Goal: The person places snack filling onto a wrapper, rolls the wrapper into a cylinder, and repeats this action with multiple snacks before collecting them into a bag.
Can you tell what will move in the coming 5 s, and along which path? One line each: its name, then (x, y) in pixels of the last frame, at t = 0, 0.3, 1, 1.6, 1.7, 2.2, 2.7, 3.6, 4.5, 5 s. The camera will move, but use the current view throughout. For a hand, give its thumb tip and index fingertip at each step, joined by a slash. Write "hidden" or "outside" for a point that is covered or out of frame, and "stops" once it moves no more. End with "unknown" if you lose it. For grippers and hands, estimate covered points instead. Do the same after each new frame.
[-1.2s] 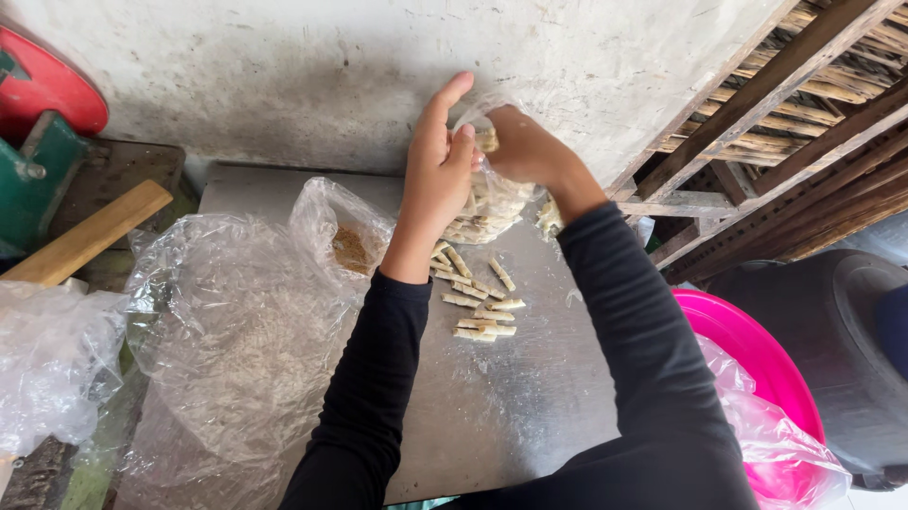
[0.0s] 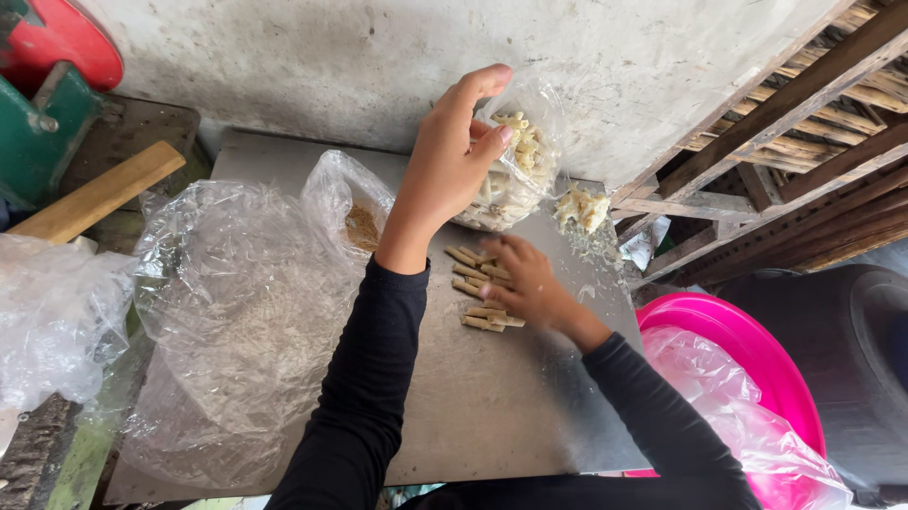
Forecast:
bunch of rolled snacks: (480, 290) (466, 290) (617, 83) hidden hidden hidden hidden hidden hidden hidden
single rolled snack: hidden (458, 270) (458, 270) (458, 270) (458, 270) (509, 221) (569, 163) hidden hidden hidden
crumpled translucent plastic bag: (724, 404) (724, 404) (724, 404) (724, 404) (724, 404) (724, 404) (724, 404) (724, 404) (708, 439) (767, 454)
left hand: (509, 129)/(507, 72) (513, 128)/(510, 74) (519, 126)/(512, 71) (481, 93)/(466, 47) (477, 96)/(463, 50) (483, 109)/(480, 62) (500, 112)/(501, 66) (515, 112)/(491, 62) unknown
right hand: (475, 287)/(480, 241) (458, 316)/(457, 279) (604, 61)/(616, 60) (562, 121)/(553, 115) (522, 201)/(508, 197) (424, 281)/(423, 262) (567, 168)/(584, 158) (639, 117)/(629, 116) outside (771, 506)/(770, 504)

